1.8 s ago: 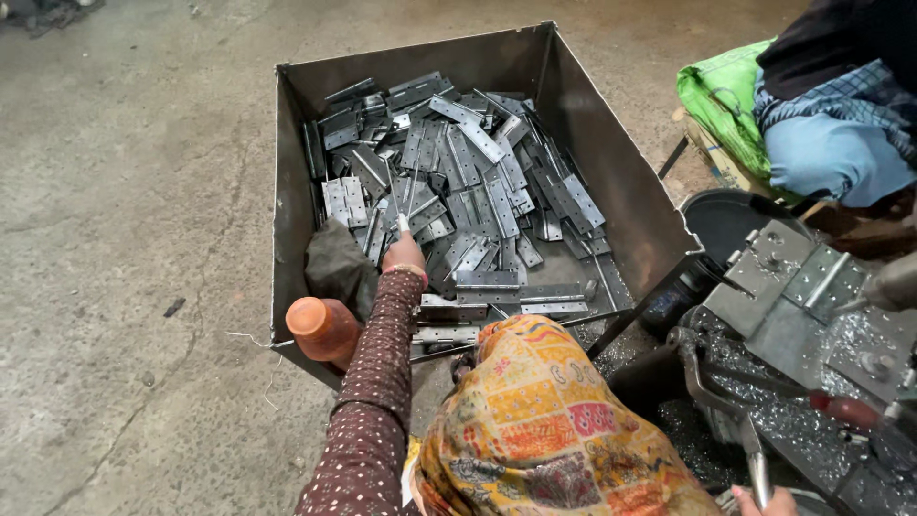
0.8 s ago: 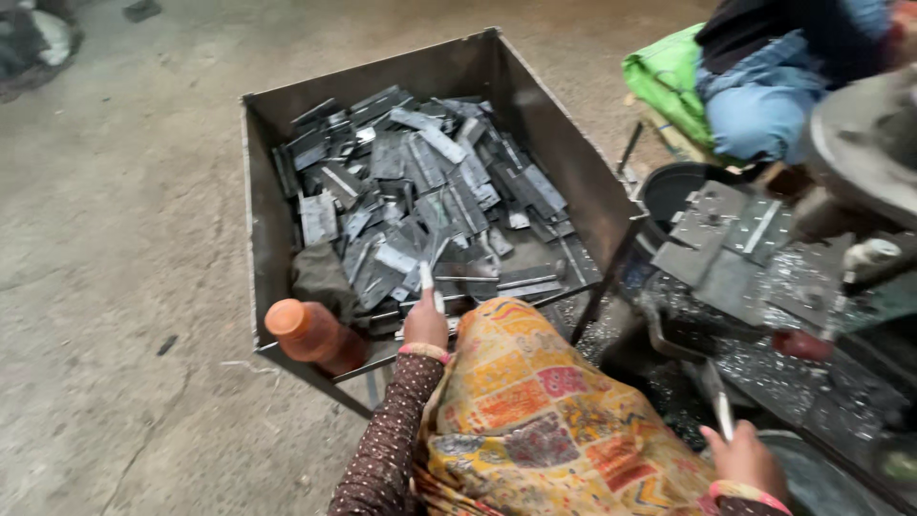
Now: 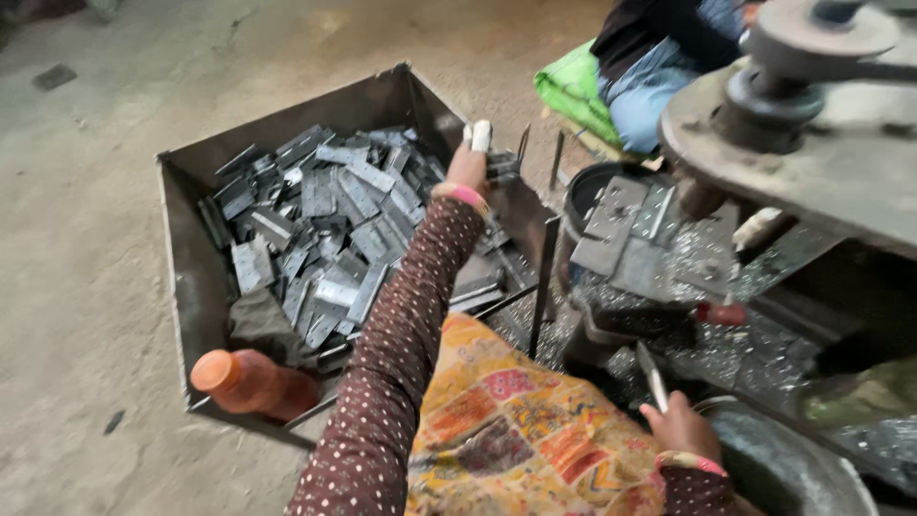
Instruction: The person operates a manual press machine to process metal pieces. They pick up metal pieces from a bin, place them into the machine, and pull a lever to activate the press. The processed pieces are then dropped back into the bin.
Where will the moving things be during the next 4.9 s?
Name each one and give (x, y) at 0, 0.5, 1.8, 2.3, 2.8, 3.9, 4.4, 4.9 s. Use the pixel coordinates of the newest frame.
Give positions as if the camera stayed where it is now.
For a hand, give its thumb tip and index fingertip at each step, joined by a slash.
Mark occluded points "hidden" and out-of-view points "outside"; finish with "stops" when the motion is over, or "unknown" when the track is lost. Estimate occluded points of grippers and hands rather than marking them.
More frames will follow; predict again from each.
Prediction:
bent metal press lever: (640, 351) (651, 351) (638, 352) (641, 352) (648, 333) (650, 339) (651, 338) (659, 335)
steel hinge: (658, 214) (658, 214) (658, 214) (658, 214) (660, 180) hidden hidden hidden
steel hinge: (496, 168) (425, 286) (625, 268) (643, 250) (641, 232) (645, 212) (646, 218) (644, 230)
left hand: (482, 130)/(480, 131) (407, 291)/(411, 278) (620, 302)/(606, 282) (644, 282)/(625, 282) (635, 277)/(629, 265) (637, 251)/(634, 251) (633, 280)/(630, 264) (647, 273)/(651, 258)
right hand: (644, 405)/(673, 411) (659, 409)/(689, 416) (635, 396)/(660, 395) (645, 397)/(664, 403) (652, 382)/(675, 386) (654, 381)/(677, 389) (666, 358)/(691, 372) (709, 322)/(737, 327)

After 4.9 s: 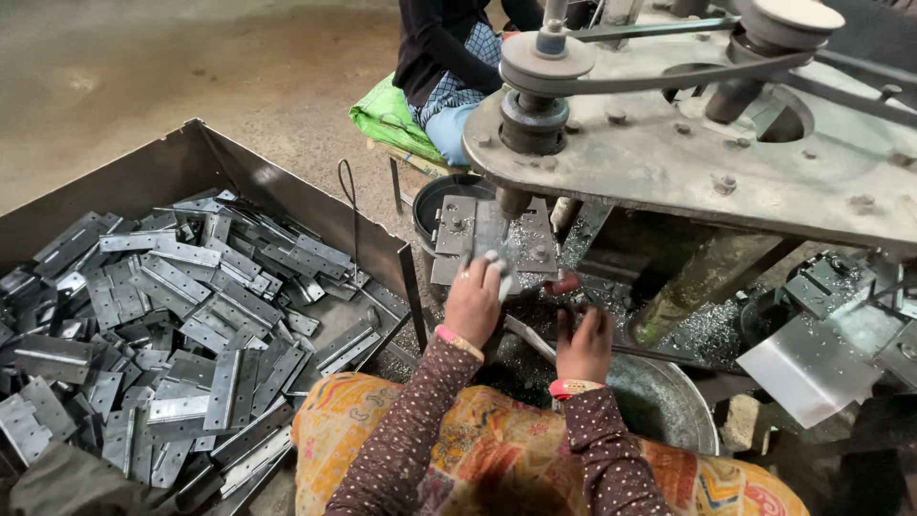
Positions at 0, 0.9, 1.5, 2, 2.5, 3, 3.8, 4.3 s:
bent metal press lever: (527, 335) (530, 334) (528, 330) (527, 345) (525, 350) (545, 365) (539, 349) (533, 353)
steel hinge: (491, 244) (495, 255) (496, 243) (496, 235) (496, 228) (505, 223) stops
steel hinge: hidden hidden hidden hidden hidden hidden (288, 353) (501, 275)
left hand: (503, 282)/(502, 269) (500, 286)/(494, 284) (493, 281)/(490, 281) (496, 274)/(495, 272) (496, 277)/(497, 274) (503, 292)/(497, 273) (279, 357)/(277, 332) (481, 288)/(470, 281)
right hand: (561, 312)/(581, 309) (547, 329)/(569, 325) (541, 368)/(557, 360) (538, 380)/(558, 376) (537, 384)/(557, 383) (550, 395)/(565, 395) (559, 388)/(579, 385) (545, 389)/(564, 385)

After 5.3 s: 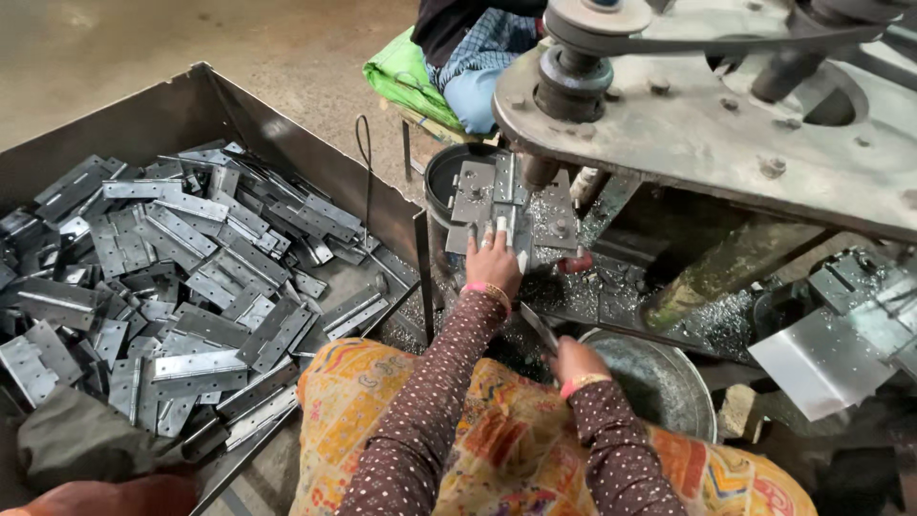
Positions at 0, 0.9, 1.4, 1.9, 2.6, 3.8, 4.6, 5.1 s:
bent metal press lever: (534, 322) (532, 337) (537, 328) (539, 319) (542, 318) (532, 342) stops
steel hinge: (509, 229) (508, 219) (513, 209) (510, 199) (510, 261) (509, 228) (514, 217) (510, 206)
left hand: (511, 259)/(505, 256) (510, 256)/(505, 257) (514, 248)/(510, 245) (508, 243)/(504, 239) (515, 292)/(511, 274) (512, 259)/(503, 252) stops
right hand: (545, 357)/(563, 357) (543, 369)/(560, 369) (544, 363)/(565, 361) (545, 353)/(567, 352) (561, 301)/(584, 300) (547, 362)/(564, 353) (546, 374)/(564, 371) (539, 375)/(556, 376)

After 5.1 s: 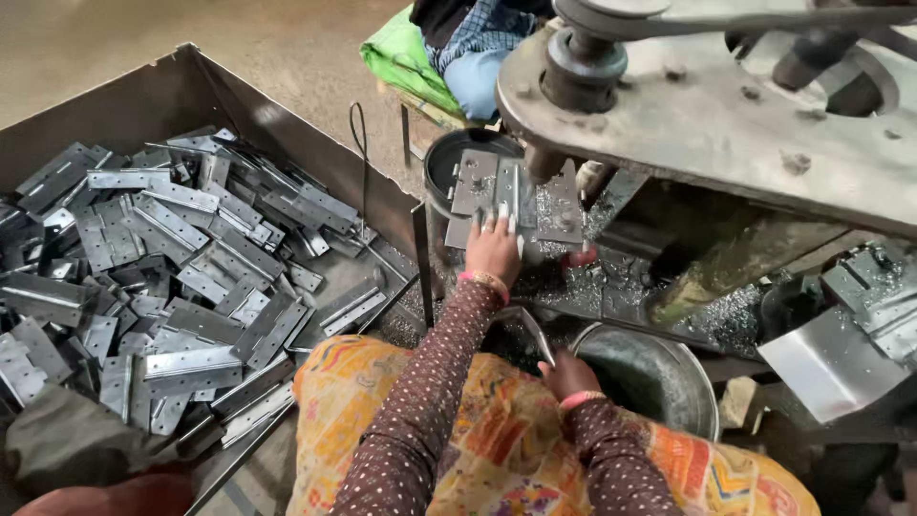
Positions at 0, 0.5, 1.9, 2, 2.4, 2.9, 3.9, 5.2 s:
bent metal press lever: (536, 331) (548, 344) (541, 317) (550, 320) (541, 335) (548, 319) (545, 312) (549, 321)
steel hinge: (514, 196) (523, 188) (517, 193) (517, 193) (521, 172) hidden hidden hidden
steel hinge: hidden hidden (512, 248) (519, 256) (520, 222) (523, 203) (522, 194) (506, 243)
left hand: (513, 252)/(510, 245) (520, 257)/(515, 240) (526, 280)/(506, 260) (536, 287)/(512, 277) (519, 249)/(514, 250) (524, 239)/(516, 237) (520, 237)/(517, 233) (511, 248)/(515, 236)
right hand: (540, 368)/(557, 368) (552, 372)/(562, 371) (550, 355)/(570, 347) (552, 349)/(572, 340) (548, 368)/(564, 372) (554, 353)/(575, 346) (552, 351)/(578, 348) (580, 302)/(603, 302)

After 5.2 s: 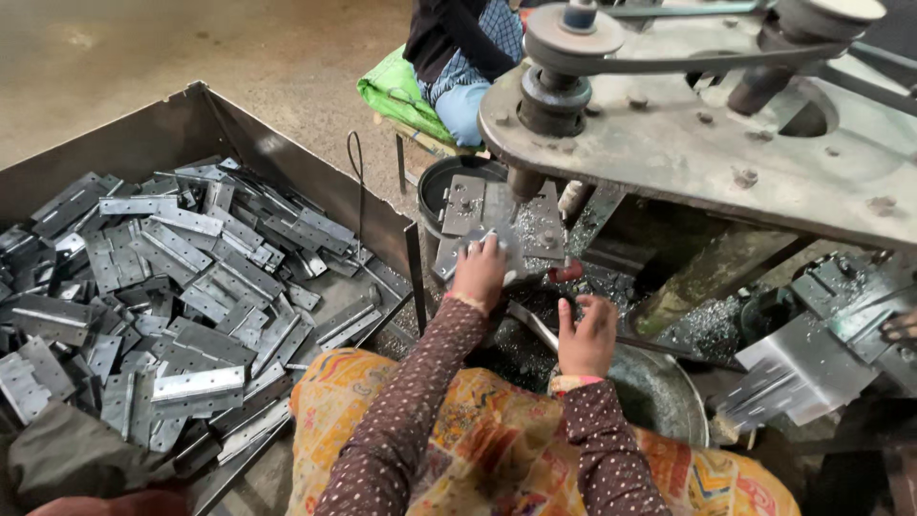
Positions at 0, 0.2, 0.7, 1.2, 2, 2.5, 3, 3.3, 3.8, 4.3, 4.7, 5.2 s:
bent metal press lever: (532, 322) (532, 322) (525, 340) (527, 326) (527, 332) (530, 352) (534, 333) (534, 330) (528, 341) stops
steel hinge: (490, 251) (485, 253) (499, 232) (500, 217) (500, 203) (503, 205) (500, 208) (500, 208) (500, 208) (500, 208) (500, 206) hidden
steel hinge: hidden hidden hidden hidden hidden hidden hidden (288, 322) (290, 316) (500, 258) (499, 258) (502, 239)
left hand: (496, 256)/(499, 245) (482, 274)/(471, 260) (503, 254)/(495, 248) (501, 251)/(495, 251) (501, 257)/(499, 258) (503, 254)/(501, 246) (303, 326)/(297, 322) (304, 332)/(296, 328) (292, 313)/(291, 305) (485, 276)/(489, 243) (517, 304)/(497, 293) (496, 274)/(494, 271)
right hand: (561, 303)/(583, 302) (561, 305)/(582, 304) (530, 376)/(547, 361) (536, 362)/(554, 357) (535, 369)/(550, 367) (537, 382)/(552, 387) (555, 379)/(580, 377) (555, 376)/(578, 373) (543, 383)/(562, 381) (537, 375)/(557, 372) (533, 365)/(554, 359) (537, 370)/(552, 372)

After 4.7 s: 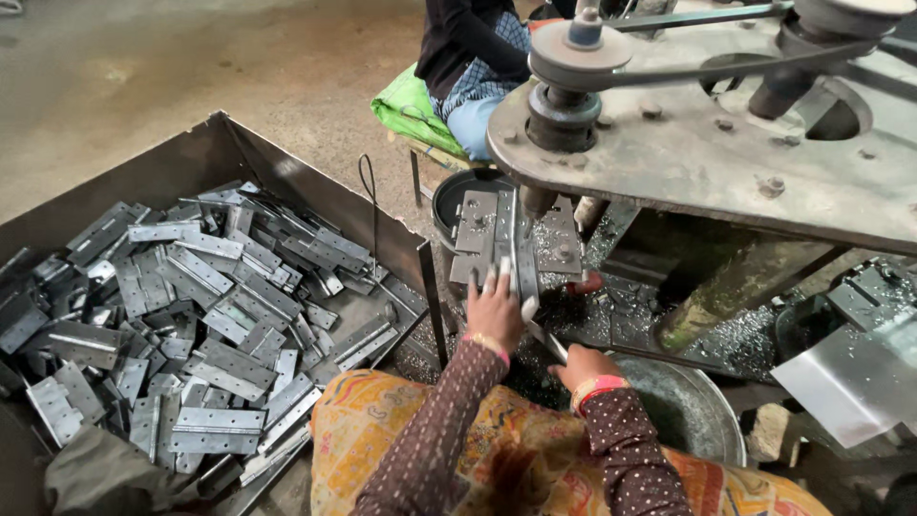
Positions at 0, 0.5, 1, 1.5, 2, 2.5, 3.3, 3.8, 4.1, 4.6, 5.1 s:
bent metal press lever: (546, 338) (544, 343) (548, 333) (541, 346) (541, 347) (543, 334) (543, 334) (535, 346) (536, 348) (542, 348) (533, 353)
steel hinge: (513, 261) (515, 242) (515, 218) (513, 214) (513, 202) (507, 262) (498, 258) (505, 250) (508, 246) (510, 228) (508, 220)
left hand: (533, 307)/(512, 296) (511, 277)/(509, 274) (520, 260)/(513, 259) (519, 255)/(515, 255) (512, 244)/(506, 252) (516, 302)/(509, 288) (500, 277)/(486, 260) (510, 294)/(502, 287) (504, 280)/(499, 284) (508, 270)/(505, 268) (508, 267)/(507, 271)
right hand: (551, 368)/(572, 361) (554, 373)/(570, 375) (555, 377)/(574, 380) (552, 376)/(569, 381) (553, 380)/(568, 386) (566, 313)/(585, 316) (567, 322)/(588, 324) (541, 364)/(563, 368) (543, 381)/(560, 381) (548, 384)/(566, 390) (544, 388)/(562, 391)

